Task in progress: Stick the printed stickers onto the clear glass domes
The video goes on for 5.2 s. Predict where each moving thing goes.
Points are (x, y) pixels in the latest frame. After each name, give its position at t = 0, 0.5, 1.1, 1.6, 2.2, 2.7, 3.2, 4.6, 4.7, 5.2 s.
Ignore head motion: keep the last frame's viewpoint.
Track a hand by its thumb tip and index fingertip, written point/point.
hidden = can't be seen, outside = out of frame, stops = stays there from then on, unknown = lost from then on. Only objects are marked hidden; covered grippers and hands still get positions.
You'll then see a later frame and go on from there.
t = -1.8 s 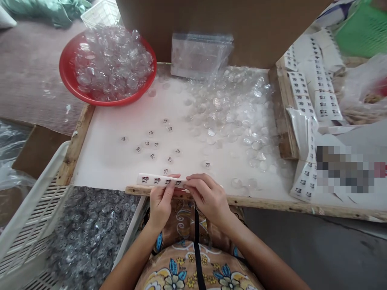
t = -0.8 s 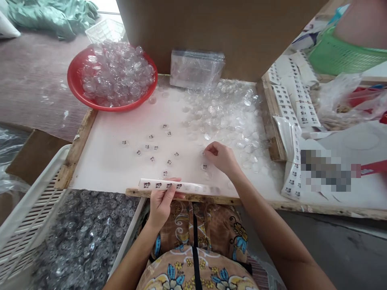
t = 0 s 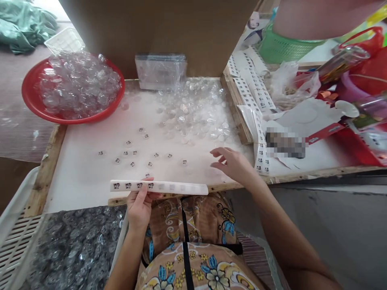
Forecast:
white sticker backing strip: (159, 187) (154, 194) (173, 191) (164, 192) (171, 195) (174, 198) (177, 185) (174, 188) stops
left hand: (144, 186)/(149, 180) (133, 193)/(138, 186) (173, 194)/(173, 193) (151, 189)/(160, 186) (151, 190)/(161, 186) (154, 189)/(164, 191) (174, 188)/(172, 185) stops
right hand: (211, 163)/(208, 154) (183, 168)/(177, 159) (166, 184)/(164, 183) (168, 188)/(166, 192) (171, 161)/(170, 162) (164, 175)/(160, 170) (171, 179)/(172, 182) (203, 162)/(201, 156) (217, 170)/(218, 162) (208, 159)/(207, 154)

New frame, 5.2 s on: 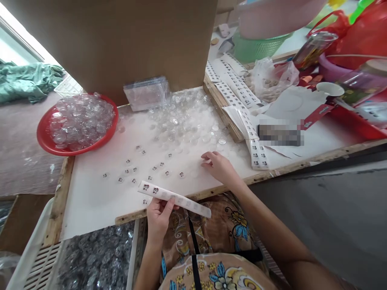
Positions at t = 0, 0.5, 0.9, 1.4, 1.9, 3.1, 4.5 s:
white sticker backing strip: (175, 199) (176, 198) (176, 198) (176, 198) (162, 188) (176, 197) (178, 199)
right hand: (204, 164)/(203, 160) (194, 173)/(191, 171) (192, 167)/(190, 161) (187, 163)/(185, 160) (159, 185)/(158, 189) (183, 171)/(181, 170) (186, 164)/(184, 158)

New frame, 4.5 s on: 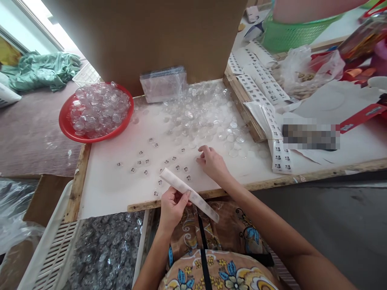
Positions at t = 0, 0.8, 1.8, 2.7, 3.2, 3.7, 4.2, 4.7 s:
white sticker backing strip: (190, 194) (188, 200) (190, 212) (187, 183) (187, 183) (179, 185) (169, 183) (169, 184)
clear glass dome with sticker: (186, 169) (172, 172) hidden hidden hidden hidden hidden hidden
left hand: (190, 193)/(188, 194) (188, 200)/(187, 199) (184, 208)/(183, 203) (179, 176)/(177, 175) (178, 176)/(177, 174) (169, 178)/(170, 176) (162, 177)/(163, 176) (163, 178)/(163, 176)
right hand: (199, 159)/(196, 154) (184, 192)/(175, 162) (125, 168)/(122, 150) (192, 147)/(188, 144) (201, 149)/(193, 145) (192, 161)/(188, 162) (184, 158)/(182, 154) (183, 147)/(179, 148)

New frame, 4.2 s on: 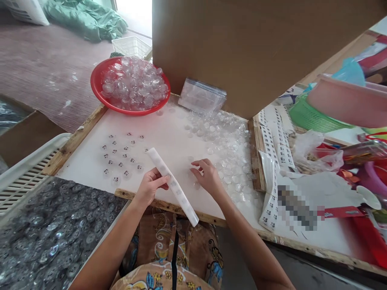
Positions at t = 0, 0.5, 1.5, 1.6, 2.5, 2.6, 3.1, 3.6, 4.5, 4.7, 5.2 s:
right hand: (192, 169)/(191, 164) (195, 159)/(191, 157) (182, 165)/(176, 161) (182, 165)/(178, 162) (199, 160)/(195, 154) (195, 160)/(193, 155) (188, 146)/(180, 142) (195, 168)/(192, 163) (208, 152)/(205, 149) (212, 151)/(210, 149) (209, 161)/(208, 156)

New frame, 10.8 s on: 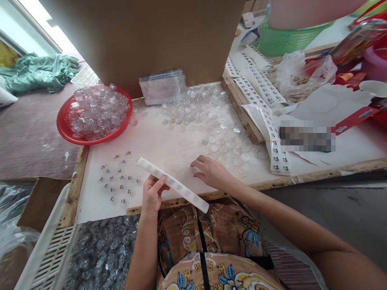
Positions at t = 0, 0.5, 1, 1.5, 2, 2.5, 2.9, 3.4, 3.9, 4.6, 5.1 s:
right hand: (196, 171)/(194, 168) (194, 169)/(191, 165) (202, 163)/(198, 157) (208, 157)/(204, 153) (208, 172)/(206, 165) (212, 175)/(211, 167) (209, 170)/(207, 164) (198, 181)/(193, 176) (197, 172)/(196, 166) (199, 173)/(194, 170) (195, 170)/(193, 171)

